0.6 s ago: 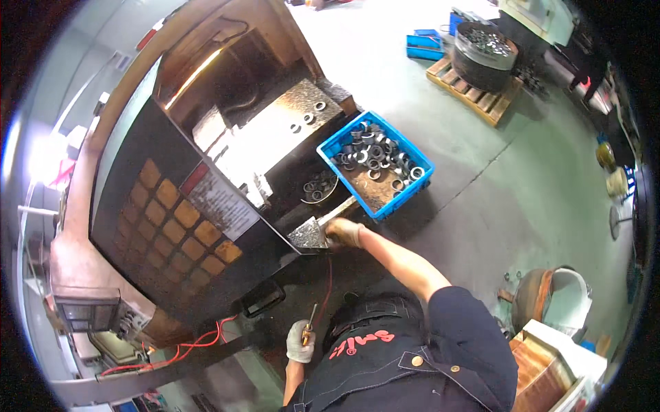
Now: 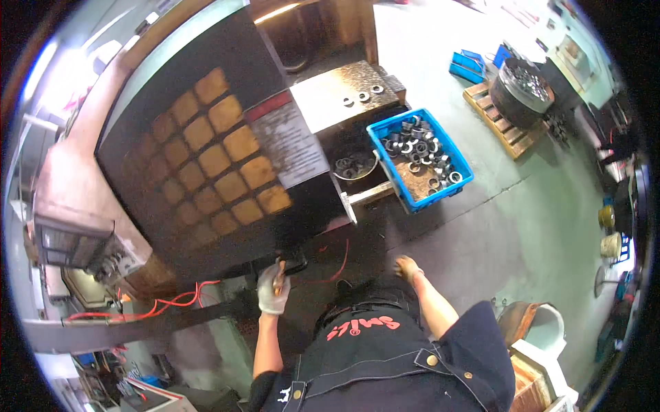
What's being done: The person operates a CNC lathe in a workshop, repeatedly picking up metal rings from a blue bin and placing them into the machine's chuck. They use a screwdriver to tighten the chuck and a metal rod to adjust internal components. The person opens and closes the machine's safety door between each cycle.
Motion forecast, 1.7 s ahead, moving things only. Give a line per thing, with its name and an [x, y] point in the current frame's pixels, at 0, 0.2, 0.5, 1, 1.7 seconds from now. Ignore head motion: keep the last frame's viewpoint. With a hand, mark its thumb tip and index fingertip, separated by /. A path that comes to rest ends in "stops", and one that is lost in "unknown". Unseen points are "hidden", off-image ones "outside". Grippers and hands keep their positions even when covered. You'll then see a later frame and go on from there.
air blow gun with red hose: [279, 278] [304, 265] [331, 246] [340, 223] hidden
left hand: [286, 279]/[279, 269] [295, 276]/[291, 268] [297, 276]/[285, 261] [333, 376]/[328, 375] [242, 378]/[242, 378]
right hand: [394, 268]/[393, 263] [419, 288]/[419, 285] [404, 277]/[403, 280] [353, 267]/[351, 266] [283, 303]/[280, 298]

